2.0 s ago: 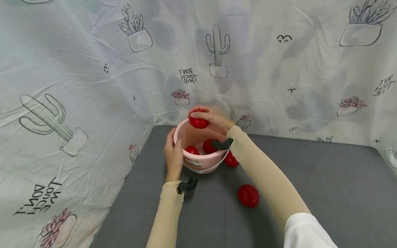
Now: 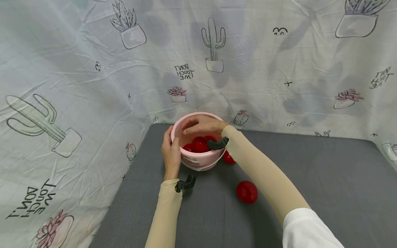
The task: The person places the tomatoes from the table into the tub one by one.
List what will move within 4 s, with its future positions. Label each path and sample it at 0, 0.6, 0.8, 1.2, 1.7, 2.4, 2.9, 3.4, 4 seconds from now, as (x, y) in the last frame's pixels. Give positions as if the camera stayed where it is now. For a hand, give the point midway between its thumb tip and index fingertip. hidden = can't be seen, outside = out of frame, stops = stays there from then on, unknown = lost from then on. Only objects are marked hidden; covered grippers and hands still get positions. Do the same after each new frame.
red tomato: (247, 192) (247, 192) (247, 192) (247, 192) (247, 192) (246, 192) (246, 191) (250, 189) (255, 186)
right hand: (180, 133) (187, 117) (197, 114) (228, 141) (242, 174) (238, 187) (236, 189) (242, 184) (250, 179)

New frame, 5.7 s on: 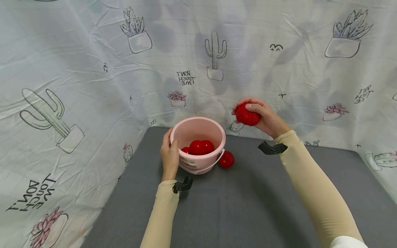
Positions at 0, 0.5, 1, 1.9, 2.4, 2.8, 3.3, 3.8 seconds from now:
red tomato: (247, 114) (222, 102) (203, 108) (195, 126) (194, 133) (194, 139) stops
right hand: (240, 106) (212, 94) (194, 100) (183, 123) (182, 132) (181, 127) (185, 115) (226, 94)

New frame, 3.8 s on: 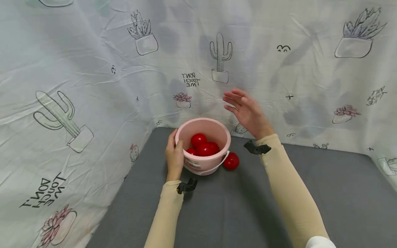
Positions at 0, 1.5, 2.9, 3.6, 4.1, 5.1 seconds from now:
red tomato: (231, 161) (231, 161) (236, 158) (246, 154) (266, 129) (233, 96)
right hand: (232, 95) (231, 147) (228, 155) (242, 146) (263, 119) (223, 88)

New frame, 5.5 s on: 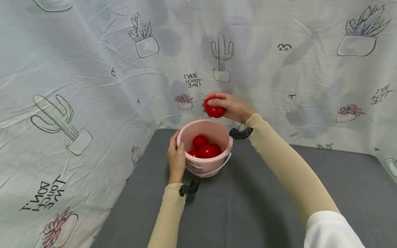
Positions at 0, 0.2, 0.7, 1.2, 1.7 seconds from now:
red tomato: (215, 107) (207, 113) (204, 124) (203, 134) (203, 136)
right hand: (204, 101) (197, 107) (193, 121) (191, 136) (191, 134)

